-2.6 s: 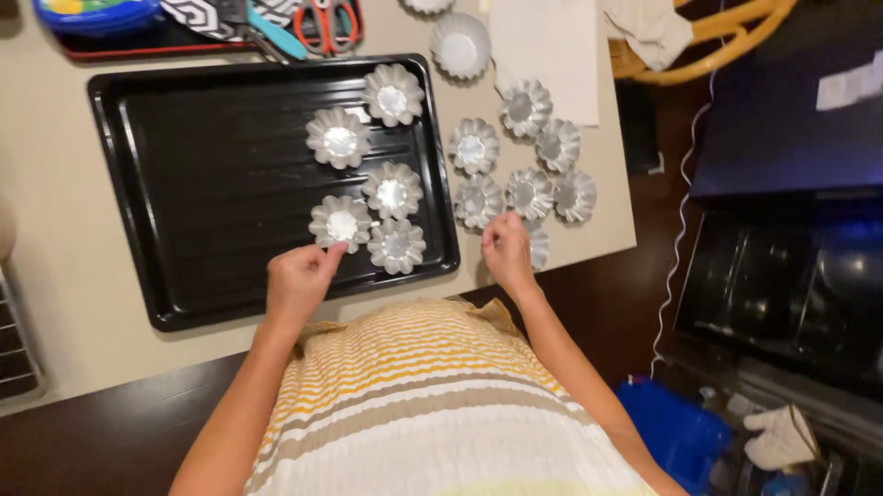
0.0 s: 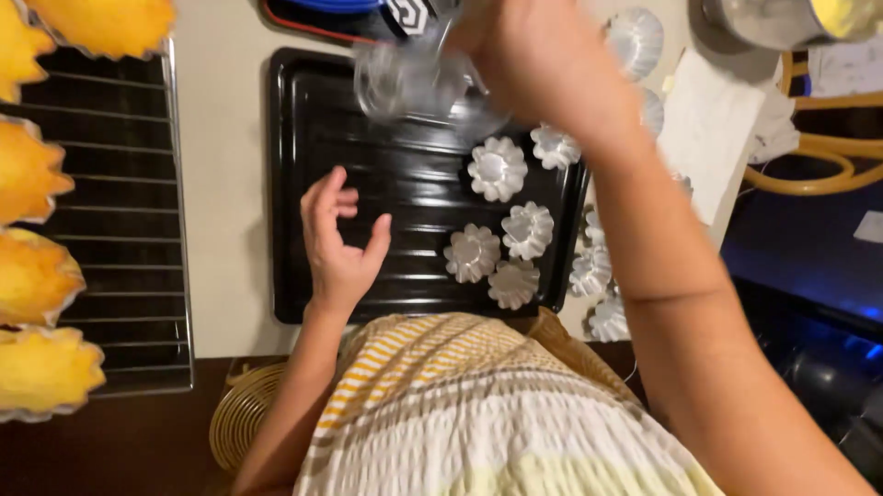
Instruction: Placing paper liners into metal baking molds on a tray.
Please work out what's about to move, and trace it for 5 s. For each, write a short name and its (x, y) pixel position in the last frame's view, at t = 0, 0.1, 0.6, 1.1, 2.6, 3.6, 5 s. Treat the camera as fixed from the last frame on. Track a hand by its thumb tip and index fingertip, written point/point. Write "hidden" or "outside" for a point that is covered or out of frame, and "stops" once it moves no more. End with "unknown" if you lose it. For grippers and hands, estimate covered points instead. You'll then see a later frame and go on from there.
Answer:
clear drinking glass: (421, 76) (412, 182) (406, 271) (379, 259) (425, 264) stops
bunch of folded white paper liners: hidden hidden hidden hidden (477, 279) (365, 259) (578, 222)
left hand: (384, 218)/(339, 175) (415, 235)/(349, 185) (428, 273)/(398, 237) (434, 278)/(393, 233) (448, 278)/(458, 248) (380, 273)/(370, 241) (568, 221)/(566, 218)
right hand: (475, 90)/(450, 94) (458, 162)/(428, 154) (421, 285)/(421, 273) (397, 268)/(398, 262) (517, 277)/(517, 268) (466, 105)/(465, 99) (608, 193)/(652, 137)

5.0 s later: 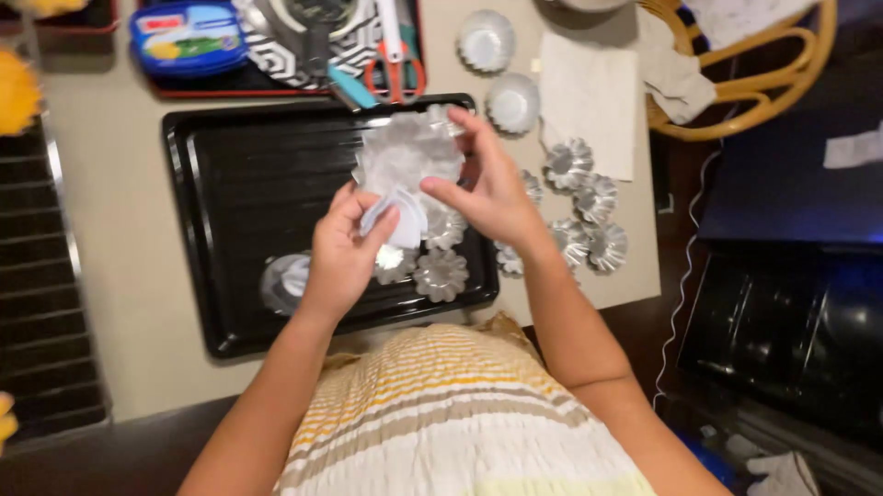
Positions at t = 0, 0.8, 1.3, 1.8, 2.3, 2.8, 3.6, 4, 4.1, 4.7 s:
paper-lined metal mold: (411, 158) (545, 55) (539, 75) stops
bunch of folded white paper liners: (396, 218) (449, 282) (443, 254) (386, 284) (317, 329) (302, 315) stops
white paper liner: hidden hidden hidden (430, 252) (386, 247) (384, 281) (385, 273) (381, 280) (374, 281) (332, 306)
left hand: (397, 219)/(396, 216) (443, 284)/(440, 266) (432, 255)/(429, 243) (381, 283)/(388, 267) (315, 328)/(313, 321) (375, 333)/(349, 303) (382, 289)/(378, 277) (376, 305)/(367, 303) (371, 309)/(361, 309) (324, 339)/(310, 339)
right hand: (426, 184)/(448, 121) (552, 71)/(566, 57) (546, 153)/(545, 136) (444, 237)/(437, 230) (390, 233)/(384, 219) (395, 268)/(392, 256) (394, 268)/(399, 270) (396, 259)/(400, 266) (388, 262)/(394, 268) (329, 196)/(337, 198)

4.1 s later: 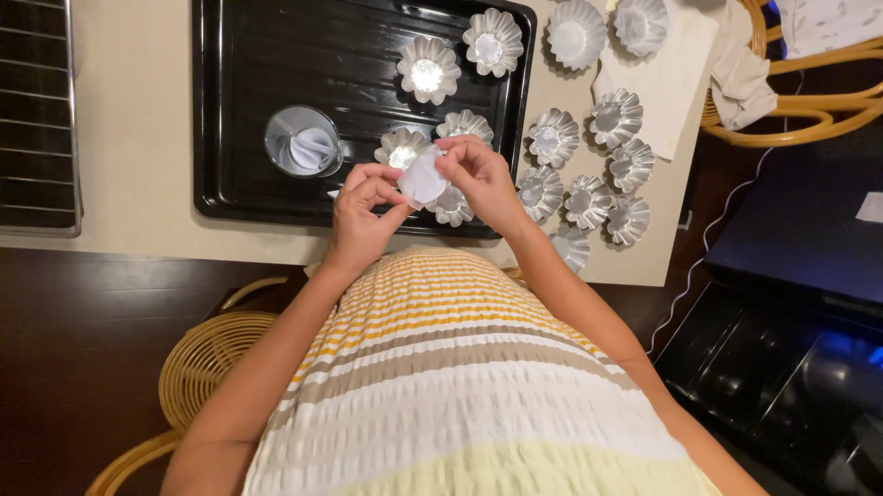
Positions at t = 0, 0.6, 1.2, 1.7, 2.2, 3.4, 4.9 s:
white paper liner: (422, 178) (368, 194) (401, 183) (418, 187) (403, 160) (400, 156) (408, 158)
left hand: (411, 205)/(402, 200) (351, 224)/(339, 219) (398, 192)/(377, 168) (384, 187)/(372, 172) (389, 183)/(385, 163) (397, 183)/(389, 175) (389, 191)/(394, 155)
right hand: (441, 163)/(444, 172) (398, 77)/(404, 84) (422, 187)/(433, 185) (445, 156)/(455, 163) (423, 147)/(428, 141) (400, 206)/(405, 173) (442, 194)/(419, 160)

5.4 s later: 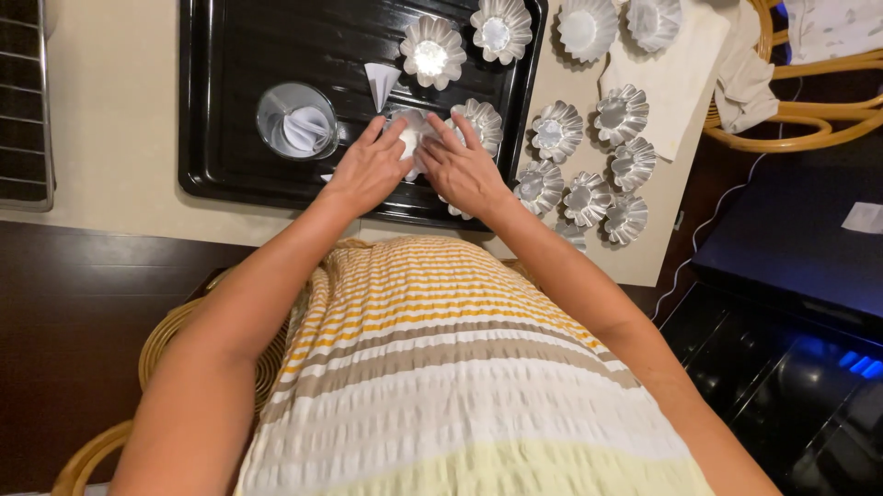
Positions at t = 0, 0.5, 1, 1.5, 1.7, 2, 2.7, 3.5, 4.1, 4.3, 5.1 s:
fluted metal baking mold: (408, 143) (412, 145) (415, 143) (414, 141) (407, 139) (398, 135) (373, 129) stops
bunch of folded white paper liners: (327, 178) (327, 178) (327, 178) (327, 178) (327, 178) (335, 180) (355, 184) hidden hidden hidden hidden
white paper liner: (408, 143) (412, 145) (415, 143) (414, 141) (407, 139) (398, 135) (373, 129) stops
white paper liner: hidden hidden hidden hidden hidden hidden hidden (396, 170) (410, 172) (410, 167) (423, 191)
left hand: (398, 166)/(399, 166) (398, 167)/(403, 159) (401, 165)/(400, 162) (397, 167)/(401, 156) (394, 164)/(399, 148) (384, 166)/(388, 142) (361, 201)/(349, 183) (403, 191)/(390, 171) (403, 181)/(413, 175) (396, 169)/(403, 170) (413, 188)/(406, 176)
right hand: (429, 176)/(424, 152) (440, 165)/(430, 152) (432, 177)/(422, 150) (431, 173)/(425, 149) (427, 168)/(420, 143) (415, 115)/(400, 96) (439, 135)/(430, 122) (407, 178)/(406, 183) (437, 184)/(432, 184) (442, 185)/(434, 177) (442, 170)/(450, 180)

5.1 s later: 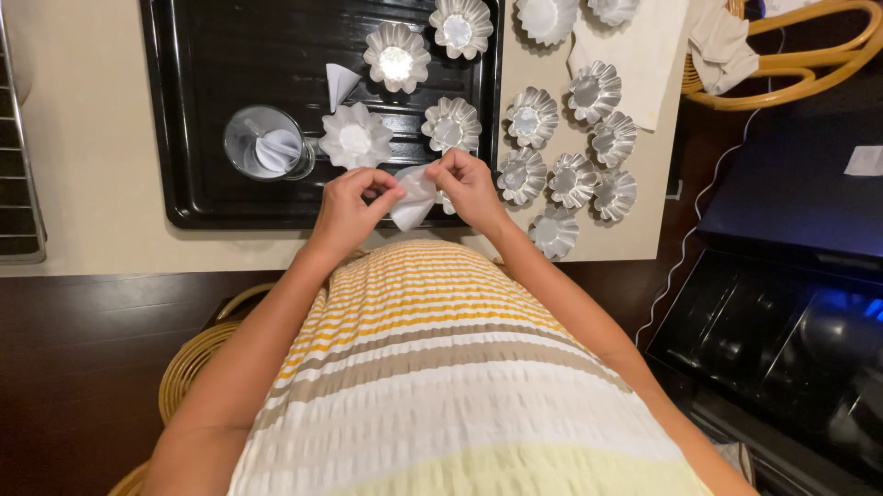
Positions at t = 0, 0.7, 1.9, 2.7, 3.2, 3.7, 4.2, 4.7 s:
fluted metal baking mold: (447, 200) (447, 200) (447, 200) (447, 200) (484, 191) stops
white paper liner: (413, 196) (425, 175) (478, 176) (478, 187) (473, 187) (470, 190) (470, 193) (475, 186)
left hand: (401, 193)/(393, 182) (411, 162)/(417, 147) (447, 188)/(460, 156) (446, 204)/(459, 164) (445, 198)/(461, 182) (441, 202)/(440, 198) stops
right hand: (429, 172)/(439, 181) (460, 144)/(468, 159) (504, 195)/(521, 165) (463, 232)/(462, 202) (450, 236)/(456, 199) (457, 235)/(460, 204) (458, 235)/(468, 216) (469, 220)/(463, 204)

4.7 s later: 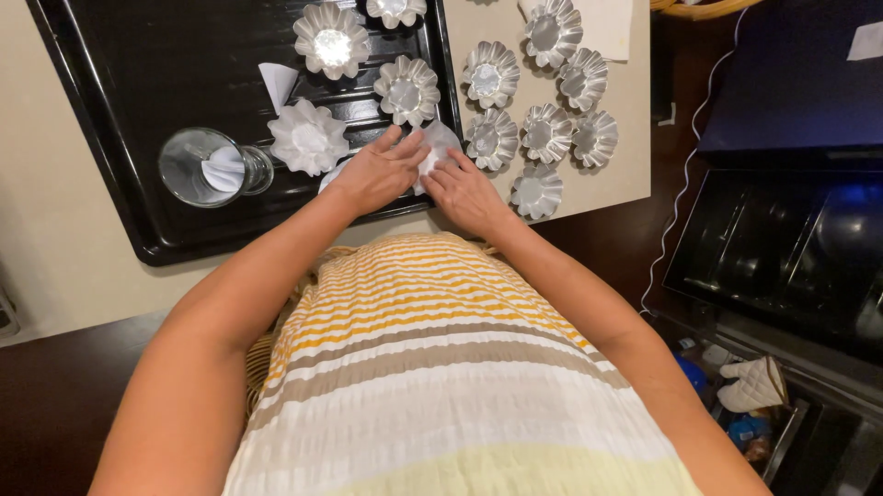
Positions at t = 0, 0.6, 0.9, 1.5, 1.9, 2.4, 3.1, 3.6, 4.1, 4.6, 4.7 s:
fluted metal baking mold: (433, 161) (430, 162) (427, 160) (425, 153) (425, 154) (425, 152) (420, 153) (420, 146) (419, 145) (422, 136) (419, 131)
white paper liner: (435, 156) (430, 158) (427, 158) (425, 152) (425, 153) (424, 151) (420, 154) (420, 145) (418, 144) (419, 133) (415, 130)
left hand: (404, 177)/(400, 172) (403, 176)/(404, 171) (405, 173)/(399, 167) (397, 168)/(393, 166) (396, 172)/(398, 166) (395, 169)/(397, 162) (401, 165)/(403, 155) (394, 176)/(404, 164) (395, 172)/(398, 169) (391, 183)/(409, 166) (383, 190)/(401, 165)
right hand: (435, 192)/(426, 177) (438, 185)/(432, 175) (438, 185)/(428, 170) (441, 183)/(428, 168) (442, 181)/(433, 173) (444, 182)/(425, 160) (435, 180)/(433, 172) (442, 180)/(430, 169) (438, 181)/(429, 174) (431, 178)/(424, 169) (429, 172)/(424, 166)

